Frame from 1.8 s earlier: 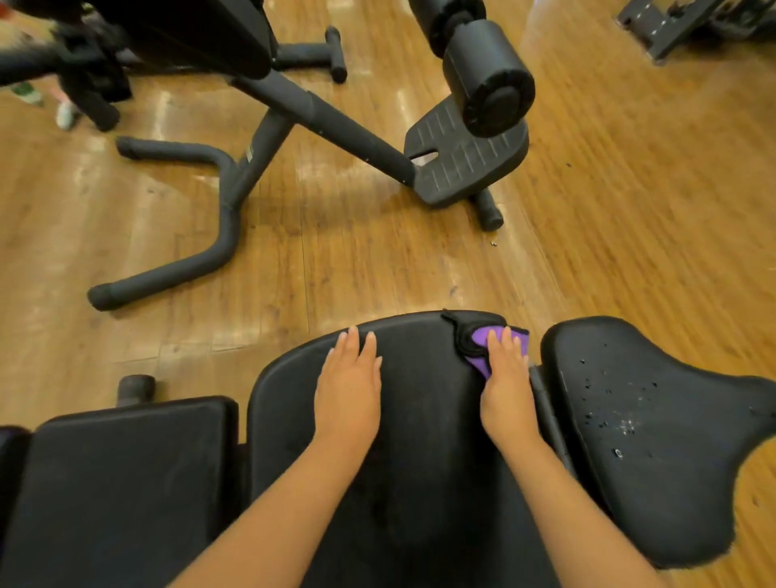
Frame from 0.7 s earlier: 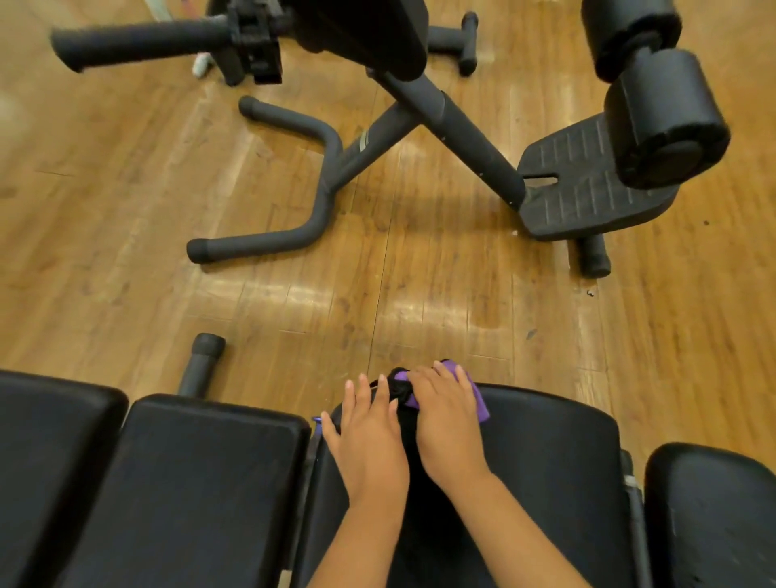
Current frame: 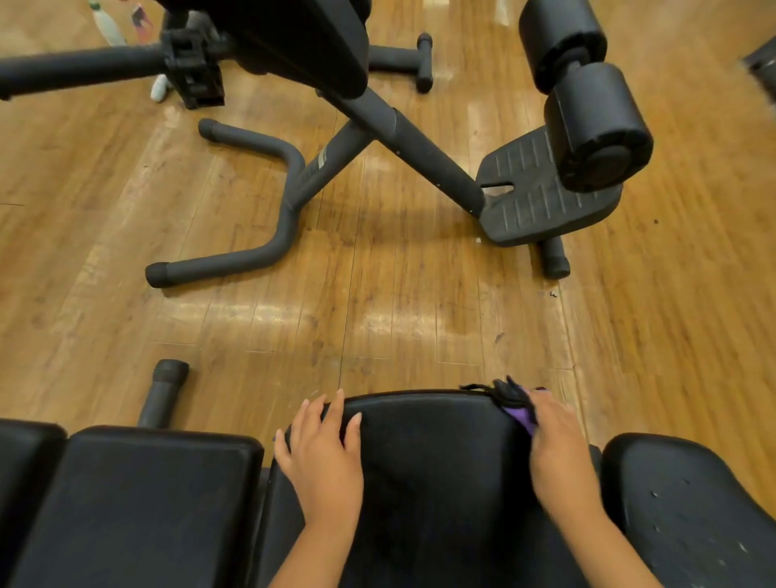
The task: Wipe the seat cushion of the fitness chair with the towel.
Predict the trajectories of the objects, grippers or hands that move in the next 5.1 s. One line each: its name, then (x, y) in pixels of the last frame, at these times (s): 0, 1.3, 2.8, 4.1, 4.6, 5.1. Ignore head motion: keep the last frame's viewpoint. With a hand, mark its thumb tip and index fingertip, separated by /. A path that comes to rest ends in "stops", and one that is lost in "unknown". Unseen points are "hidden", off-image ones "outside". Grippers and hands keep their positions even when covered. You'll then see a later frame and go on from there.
purple towel with black trim: (521, 406) (499, 397) (483, 400) (567, 481) (560, 424) outside
left hand: (354, 421)/(339, 398) (348, 416)/(334, 389) (345, 447)/(328, 413) (525, 489)/(515, 446) (545, 477)/(532, 430) (524, 483)/(518, 434)
right hand: (527, 411)/(510, 384) (500, 396)/(486, 398) (448, 411)/(440, 385) (551, 516)/(571, 469) (557, 448)/(558, 406) outside/(558, 564)

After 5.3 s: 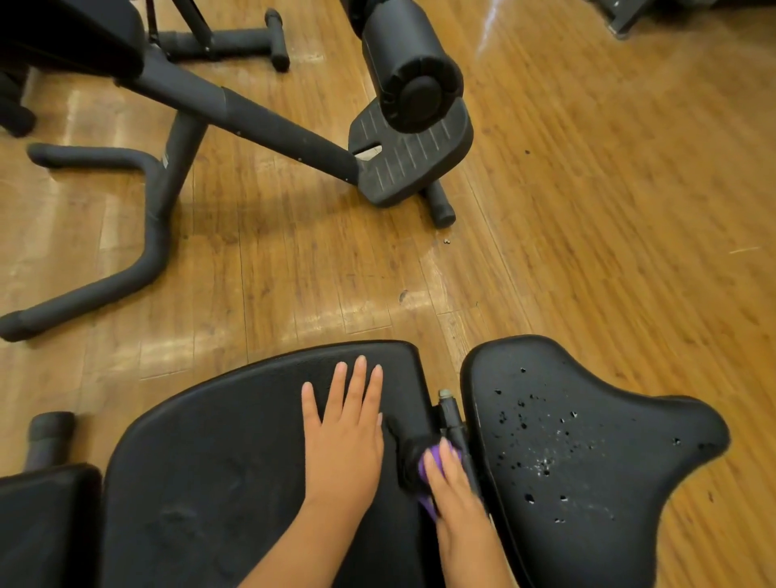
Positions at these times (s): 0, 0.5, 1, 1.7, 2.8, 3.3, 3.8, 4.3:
purple towel with black trim: (430, 467) (431, 468) (451, 540) outside outside outside (408, 544) outside
left hand: (374, 416)/(368, 373) (377, 420)/(371, 373) (386, 511)/(384, 455) (379, 537)/(379, 476) outside/(364, 517) outside/(321, 526) outside/(282, 534) outside/(336, 544)
right hand: (434, 493)/(437, 432) (433, 504)/(423, 448) (452, 556)/(452, 503) outside/(444, 580) outside/(439, 581) outside (377, 575)/(373, 520) outside

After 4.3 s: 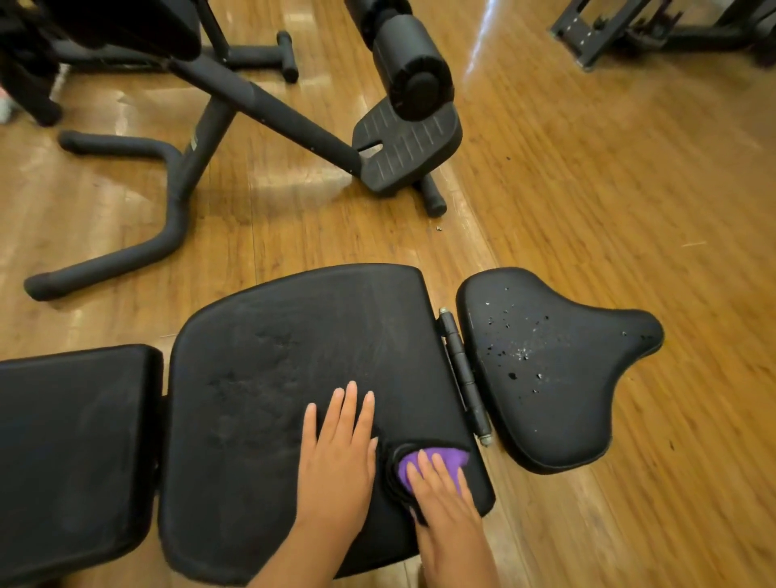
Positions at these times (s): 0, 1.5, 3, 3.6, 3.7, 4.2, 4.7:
purple towel with black trim: (427, 473) (503, 347) (534, 405) (524, 313) (539, 360) (548, 322) (548, 304)
left hand: (369, 438)/(360, 404) (452, 371)/(431, 344) (451, 373)/(428, 347) (451, 372)/(427, 351) (452, 371)/(427, 352) (508, 335)/(491, 304) (533, 351)/(502, 305)
right hand: (414, 516)/(403, 464) (500, 393)/(486, 345) (530, 449)/(513, 400) (521, 348)/(515, 307) (534, 407)/(528, 350) (553, 343)/(535, 316) (558, 329)/(536, 295)

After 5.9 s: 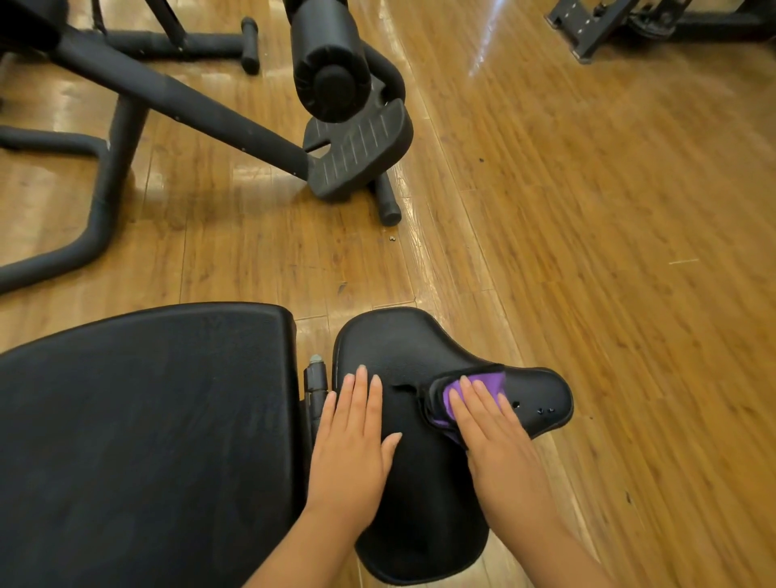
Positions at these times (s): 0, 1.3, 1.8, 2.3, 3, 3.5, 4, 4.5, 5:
purple towel with black trim: (463, 398) (441, 541) (441, 478) (431, 508) (445, 429) (429, 503) (540, 361) (480, 352) (458, 354)
right hand: (473, 446)/(452, 395) (436, 557)/(427, 504) (416, 522)/(417, 462) (433, 569)/(412, 507) (449, 442)/(442, 399) (443, 517)/(430, 477) (554, 380)/(538, 354) (466, 356)/(452, 329) (449, 409)/(437, 373)

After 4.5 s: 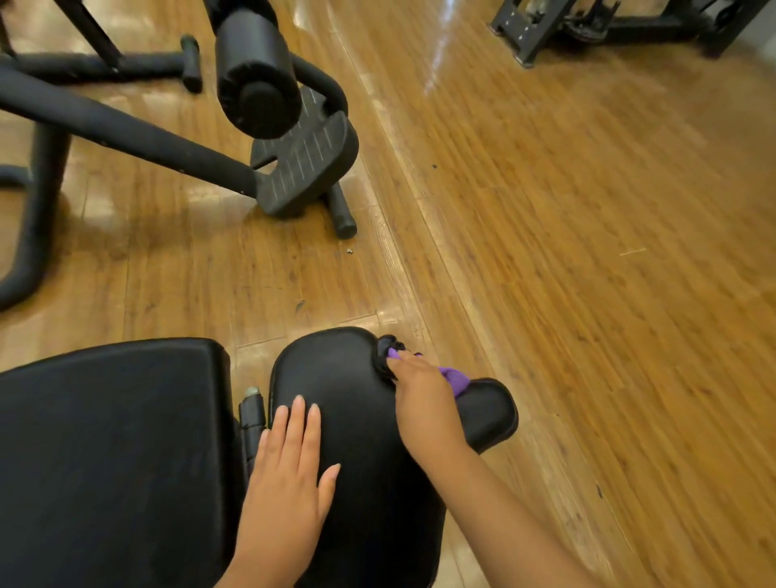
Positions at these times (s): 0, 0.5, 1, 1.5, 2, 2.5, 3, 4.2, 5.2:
purple towel with black trim: (418, 367) (401, 370) (444, 411) (405, 373) (423, 386) (476, 380) (436, 475) outside (378, 479)
right hand: (403, 373)/(390, 346) (394, 430)/(380, 392) (425, 439)/(420, 439) (378, 408)/(373, 382) (416, 416)/(404, 398) (463, 402)/(459, 374) (423, 512)/(419, 473) outside (341, 517)/(360, 464)

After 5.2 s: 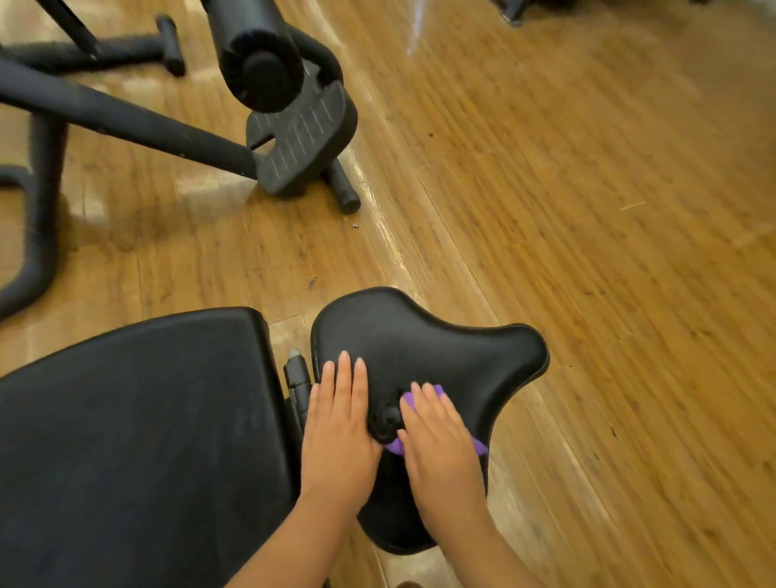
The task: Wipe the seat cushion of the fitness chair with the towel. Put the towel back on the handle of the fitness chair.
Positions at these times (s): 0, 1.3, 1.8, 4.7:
purple towel with black trim: (424, 421) (399, 555) outside hidden
left hand: (375, 410)/(353, 365) (382, 405)/(354, 363) (369, 384)/(380, 393) unknown
right hand: (394, 457)/(406, 409) (383, 545)/(388, 504) (466, 518)/(441, 515) unknown

